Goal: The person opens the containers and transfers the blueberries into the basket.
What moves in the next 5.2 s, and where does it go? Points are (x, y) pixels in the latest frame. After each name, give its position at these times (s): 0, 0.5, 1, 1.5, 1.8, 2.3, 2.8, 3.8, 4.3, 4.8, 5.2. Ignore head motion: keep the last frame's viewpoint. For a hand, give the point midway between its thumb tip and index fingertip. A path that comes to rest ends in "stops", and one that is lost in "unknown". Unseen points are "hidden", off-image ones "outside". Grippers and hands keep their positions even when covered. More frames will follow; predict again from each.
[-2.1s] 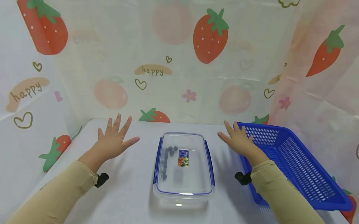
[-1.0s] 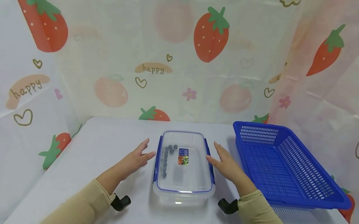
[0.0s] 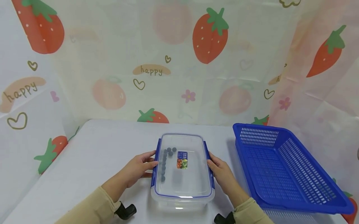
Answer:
left hand: (158, 153) (157, 153) (155, 154) (150, 153) (154, 151) (160, 155) stops

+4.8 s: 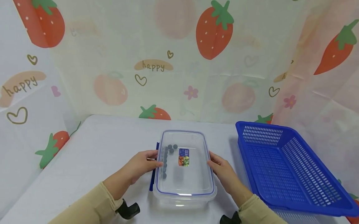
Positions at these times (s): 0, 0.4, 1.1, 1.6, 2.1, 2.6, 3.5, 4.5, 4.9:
clear plastic lid with blue seal: (185, 162) (185, 161) (184, 161) (184, 160) (184, 158) (185, 157) (179, 143) (103, 141) (86, 150)
left hand: (161, 154) (161, 154) (161, 154) (161, 152) (161, 151) (161, 150) (152, 139) (81, 142) (67, 152)
right hand: (203, 154) (202, 153) (202, 154) (202, 152) (203, 151) (204, 149) (201, 133) (136, 132) (119, 139)

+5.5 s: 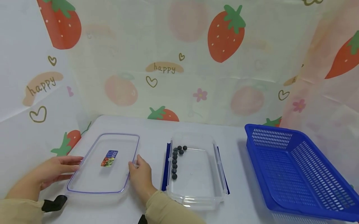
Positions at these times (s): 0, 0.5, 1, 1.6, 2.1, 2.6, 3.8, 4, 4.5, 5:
left hand: (88, 160) (92, 164) (92, 164) (91, 160) (99, 147) (119, 133) (165, 147) (168, 151) (172, 156) (172, 155)

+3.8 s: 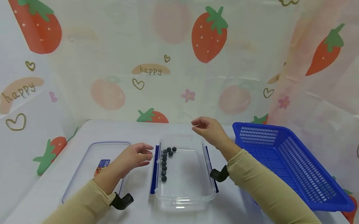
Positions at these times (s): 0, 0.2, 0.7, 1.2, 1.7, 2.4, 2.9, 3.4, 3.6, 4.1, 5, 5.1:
blueberry: (171, 154) (171, 154) (171, 154) (171, 154) (171, 154) (171, 154) (171, 154) (171, 157) (171, 157) (172, 159) (172, 143) (176, 139)
left hand: (153, 149) (157, 153) (160, 158) stops
right hand: (189, 125) (188, 128) (180, 130) (172, 130) (170, 142) (170, 148) (169, 150) (170, 153) (170, 155) (171, 157) (171, 141) (174, 137)

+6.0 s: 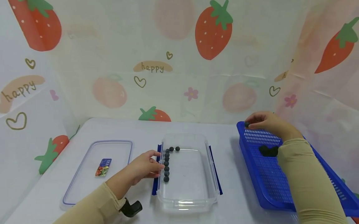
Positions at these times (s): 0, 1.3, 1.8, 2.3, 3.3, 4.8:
blueberry: (247, 124) hidden hidden hidden (249, 145) (249, 145)
right hand: (239, 125) (254, 136) (227, 118) (196, 123) (176, 143) (183, 157)

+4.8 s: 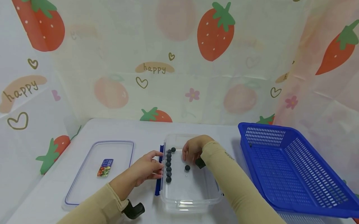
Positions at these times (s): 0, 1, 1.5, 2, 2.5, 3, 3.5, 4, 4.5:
blueberry: (187, 168) (185, 167) (182, 170) (179, 165) (176, 156) (187, 138) (220, 125) (248, 129) (258, 138)
right hand: (184, 158) (181, 161) (181, 165) (178, 161) (176, 152) (186, 137) (217, 126) (242, 130) (252, 138)

